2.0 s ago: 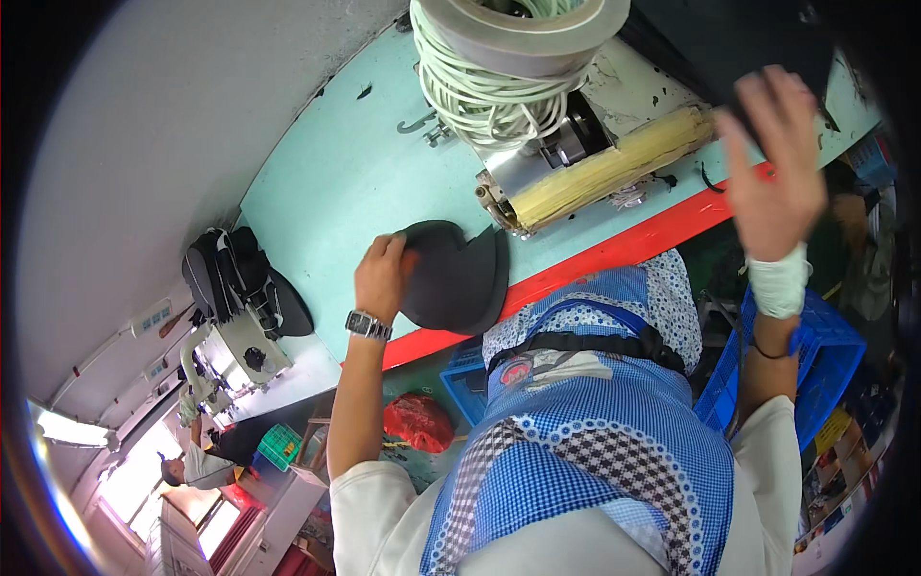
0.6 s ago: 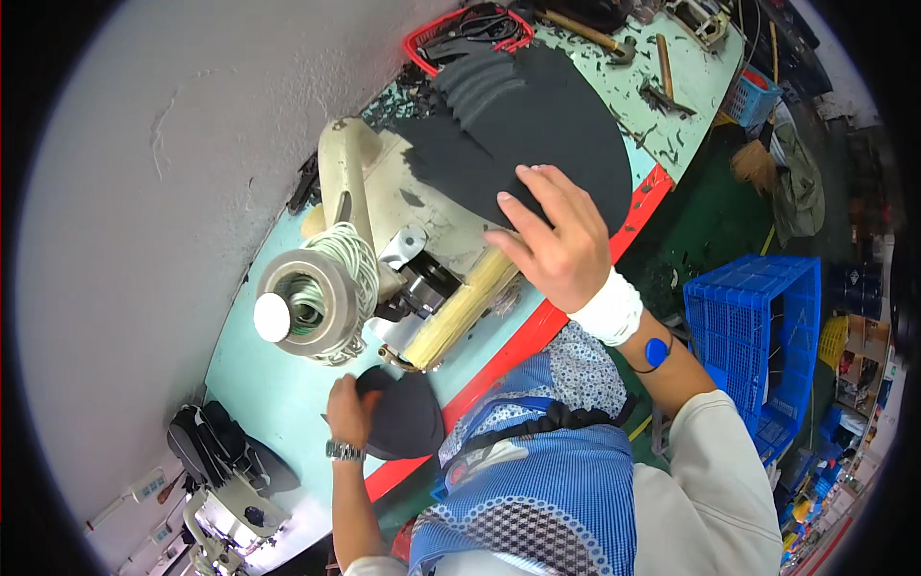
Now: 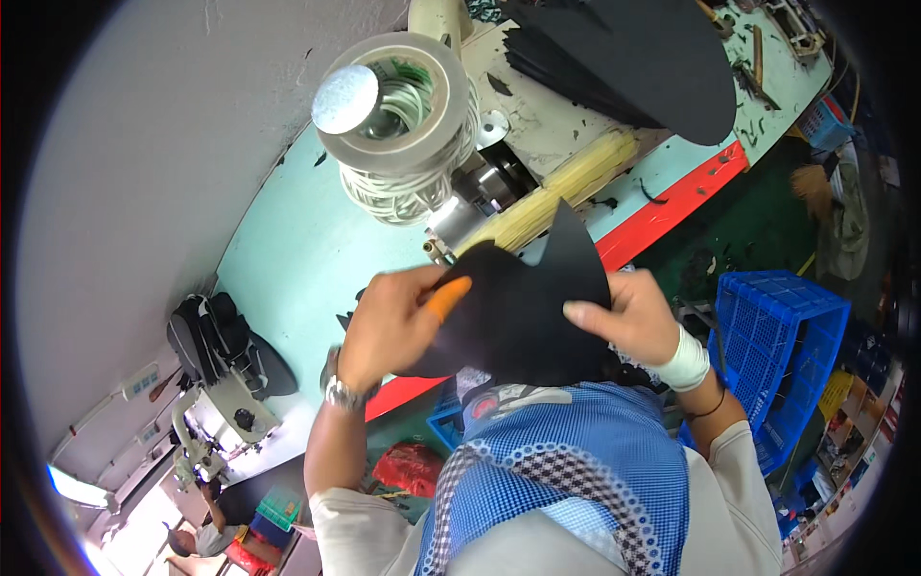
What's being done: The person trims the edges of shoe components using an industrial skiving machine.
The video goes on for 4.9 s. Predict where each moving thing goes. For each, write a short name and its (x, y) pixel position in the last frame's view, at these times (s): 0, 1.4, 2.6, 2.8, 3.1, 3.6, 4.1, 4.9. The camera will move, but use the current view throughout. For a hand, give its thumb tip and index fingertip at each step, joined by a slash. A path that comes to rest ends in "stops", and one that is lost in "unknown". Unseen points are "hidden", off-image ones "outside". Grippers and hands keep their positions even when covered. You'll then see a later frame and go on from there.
black shoe upper piece: (521, 305) (667, 81) hidden hidden hidden hidden hidden hidden
black shoe upper piece: hidden (522, 286) (679, 82) (679, 82) (679, 82) hidden hidden hidden
black shoe upper piece: hidden (414, 351) (509, 319) (517, 283) (558, 265) (681, 81) (657, 71) (657, 71)
black shoe upper piece: hidden hidden hidden (430, 347) (430, 347) (416, 330) (410, 338) (441, 357)
left hand: (467, 292)/(449, 302) (450, 271)/(433, 299) (446, 305)/(446, 311) (444, 259)/(446, 282) (467, 238)/(462, 266) (399, 325)/(366, 292) (370, 317)/(364, 311) (419, 345)/(407, 328)
right hand: (566, 305)/(555, 299) (560, 282)/(550, 275) (547, 344)/(535, 311) (562, 276)/(546, 274) (571, 303)/(567, 288) (667, 181)/(694, 132) (635, 205)/(661, 162) (530, 353)/(532, 316)

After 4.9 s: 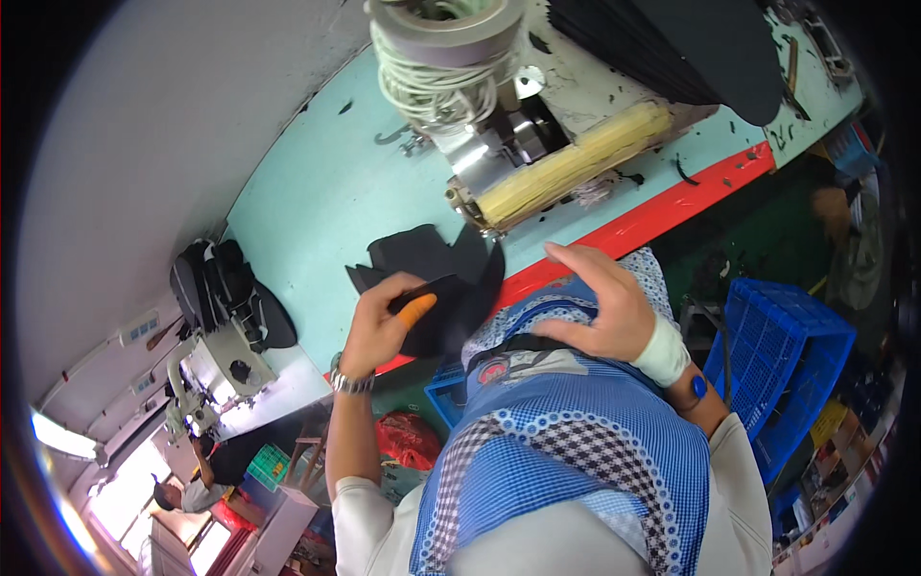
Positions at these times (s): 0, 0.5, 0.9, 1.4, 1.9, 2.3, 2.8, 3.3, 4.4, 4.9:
black shoe upper piece: (453, 305) (553, 221) (864, 192) (702, 59) (702, 59) (702, 59) hidden hidden hidden hidden
black shoe upper piece: hidden (430, 294) (430, 294) (475, 274) (555, 227) (593, 200) (723, 36) (699, 30) hidden hidden
black shoe upper piece: hidden hidden hidden hidden (437, 285) (437, 285) (425, 292) (564, 242) (702, 45) (702, 45)
black shoe upper piece: hidden hidden hidden hidden hidden hidden hidden hidden (417, 287) (539, 231)
left hand: (430, 292)/(420, 273) (490, 194)/(478, 223) (431, 243)/(407, 220) (440, 266)/(446, 225) (487, 197)/(465, 229) (482, 183)/(466, 211) (404, 277)/(381, 259) (470, 234)/(489, 206) (389, 282)/(368, 269) (478, 197)/(484, 223)
right hand: (549, 308)/(555, 268) (599, 221)/(588, 214) (802, 182)/(817, 163) (521, 368)/(553, 197) (597, 180)/(586, 181) (660, 234)/(652, 230) (663, 93)/(680, 63) (550, 327)/(542, 265) (583, 238)/(580, 200) (592, 226)/(576, 228)

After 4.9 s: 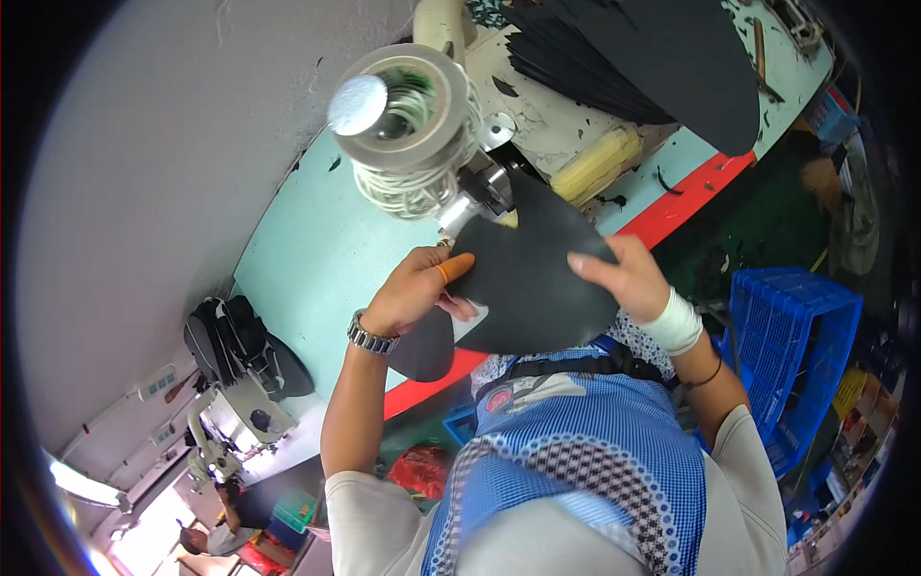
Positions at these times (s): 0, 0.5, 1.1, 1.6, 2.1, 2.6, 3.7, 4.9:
stack of black shoe uppers: (640, 65) (640, 65) (640, 65) (640, 65) (640, 65) (640, 65) (586, 28) outside
black shoe upper piece: (530, 271) (749, 228) (679, 70) (679, 70) (679, 70) hidden hidden hidden
black shoe upper piece: (422, 346) (422, 346) (438, 363) (534, 283) (595, 245) (700, 61) hidden hidden
left hand: (468, 249)/(476, 271) (417, 297)/(391, 270) (419, 353)/(395, 339) (473, 251)/(482, 268) (490, 275)/(483, 298) (617, 185)/(559, 152) (559, 112)/(547, 90) outside
right hand: (576, 264)/(563, 266) (734, 270)/(732, 233) (547, 318)/(547, 301) (572, 273)/(568, 268) (619, 294)/(614, 287) (757, 176)/(779, 152) (693, 50)/outside (742, 1)/outside

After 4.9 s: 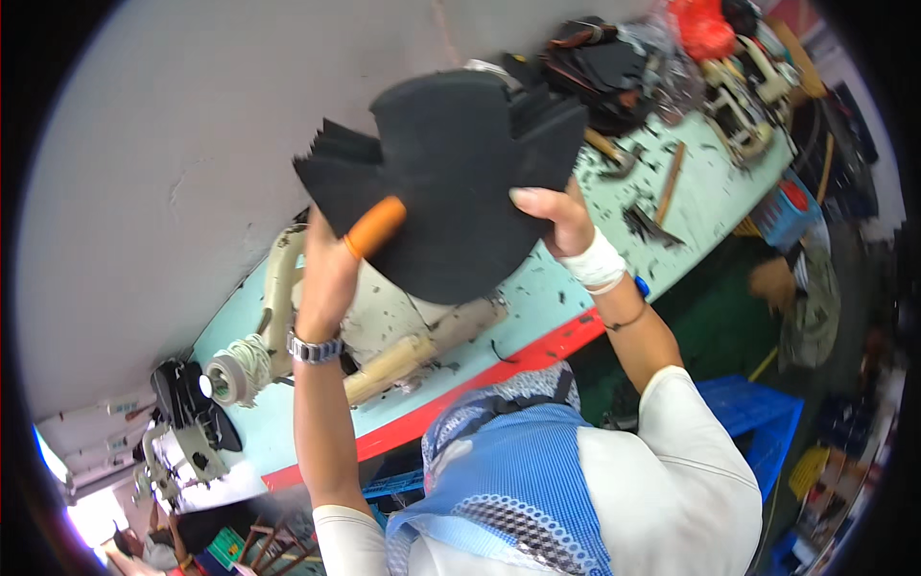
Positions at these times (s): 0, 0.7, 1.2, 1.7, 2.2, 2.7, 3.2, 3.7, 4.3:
stack of black shoe uppers: (446, 180) (393, 422) (389, 518) (376, 521) (341, 544) (321, 532) outside (467, 564) (467, 551)
white rubber band: hidden (528, 486) (376, 511) (341, 567) (358, 538) outside outside (470, 564) (471, 554)
left hand: (381, 230)/(361, 202) (511, 501)/(508, 498) (324, 518)/(331, 528) outside outside/(410, 570) outside outside (478, 573)/(481, 571) (493, 543)/(500, 544)
right hand: (523, 209)/(501, 160) (442, 453)/(453, 388) (421, 539)/(403, 499) (393, 532)/(358, 500) (350, 523)/(349, 530) (355, 533)/(325, 519) outside/(414, 558) (465, 560)/(465, 547) (453, 493)/(452, 485)

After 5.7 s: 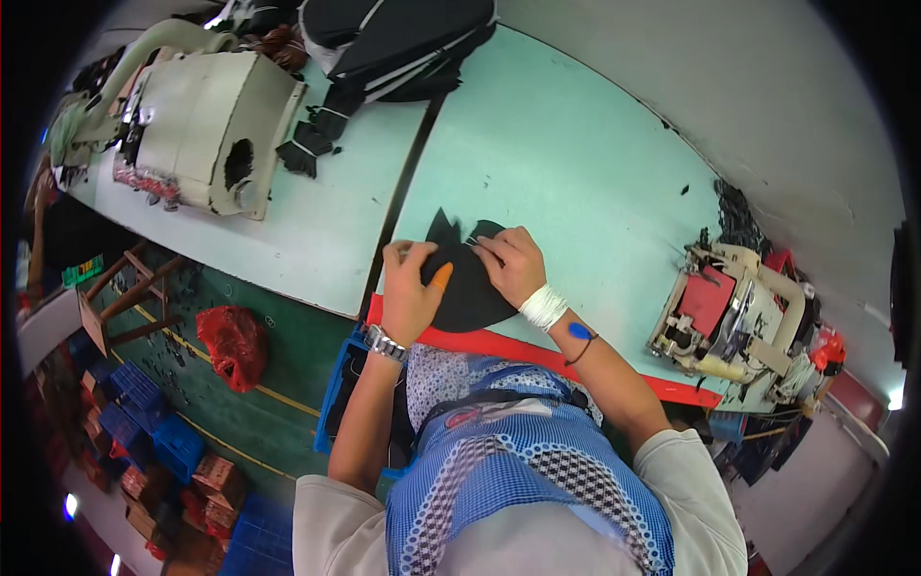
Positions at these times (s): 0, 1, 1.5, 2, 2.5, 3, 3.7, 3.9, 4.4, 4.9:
thin stack of black shoe uppers: (468, 281) (530, 348) (522, 295) (532, 303) (587, 347) (587, 347) (587, 347) (587, 347) (587, 347) hidden
black shoe upper piece: hidden hidden hidden (679, 302) (554, 310) (676, 383) (751, 355) (745, 359) (745, 359) hidden
black shoe upper piece: hidden hidden hidden hidden hidden hidden (584, 334) (610, 346) (717, 386) (767, 381)
black shoe upper piece: hidden hidden hidden hidden hidden hidden hidden hidden (672, 387) (532, 318)
white rubber band: hidden (638, 309) (548, 284) (726, 393) (641, 389) (689, 392) (748, 394) (693, 411) (718, 401) (740, 390)
left hand: (443, 270)/(429, 242) (512, 346)/(509, 327) (488, 270)/(493, 283) (505, 295)/(507, 300) (584, 286)/(578, 260) (706, 369)/(691, 373) (558, 313)/(574, 263) (576, 319)/(578, 310) (700, 349)/(685, 354) (540, 307)/(547, 269)
right hand: (482, 252)/(486, 244) (570, 357)/(612, 280) (511, 288)/(517, 287) (702, 357)/(691, 346) (629, 397)/(628, 383) (697, 408)/(692, 396) (739, 393)/(751, 387) (686, 410)/(698, 394) (709, 391)/(699, 379) (731, 387)/(746, 380)

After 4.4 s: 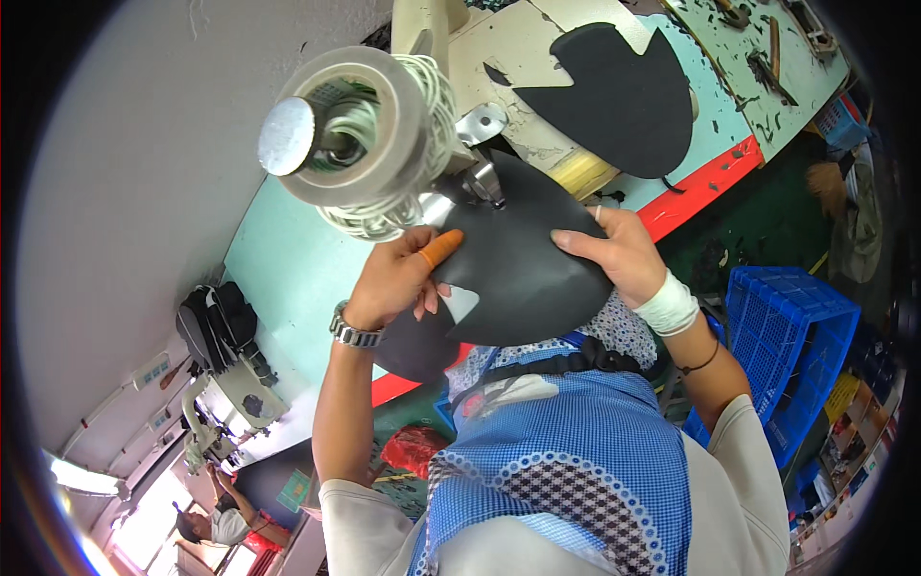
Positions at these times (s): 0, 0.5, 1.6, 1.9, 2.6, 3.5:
thin stack of black shoe uppers: (414, 348) hidden hidden hidden hidden (670, 239)
black shoe upper piece: (518, 256) (645, 93) (627, 99) hidden hidden hidden
black shoe upper piece: (414, 348) (411, 335) (750, 243) (644, 109) (644, 109) hidden
black shoe upper piece: hidden hidden (407, 343) (418, 360) (558, 259) hidden
white rubber band: (605, 239) (635, 171) (762, 324) (549, 302) hidden hidden
left hand: (459, 240)/(454, 266) (395, 330)/(363, 312) (391, 285)/(375, 271) (399, 356)/(388, 346) (492, 224)/(481, 256) (604, 260)/(603, 224)
right hand: (565, 247)/(552, 240) (607, 192)/(607, 152) (684, 234)/(688, 192) (517, 337)/(515, 295) (583, 293)/(571, 273) (781, 319)/(763, 227)

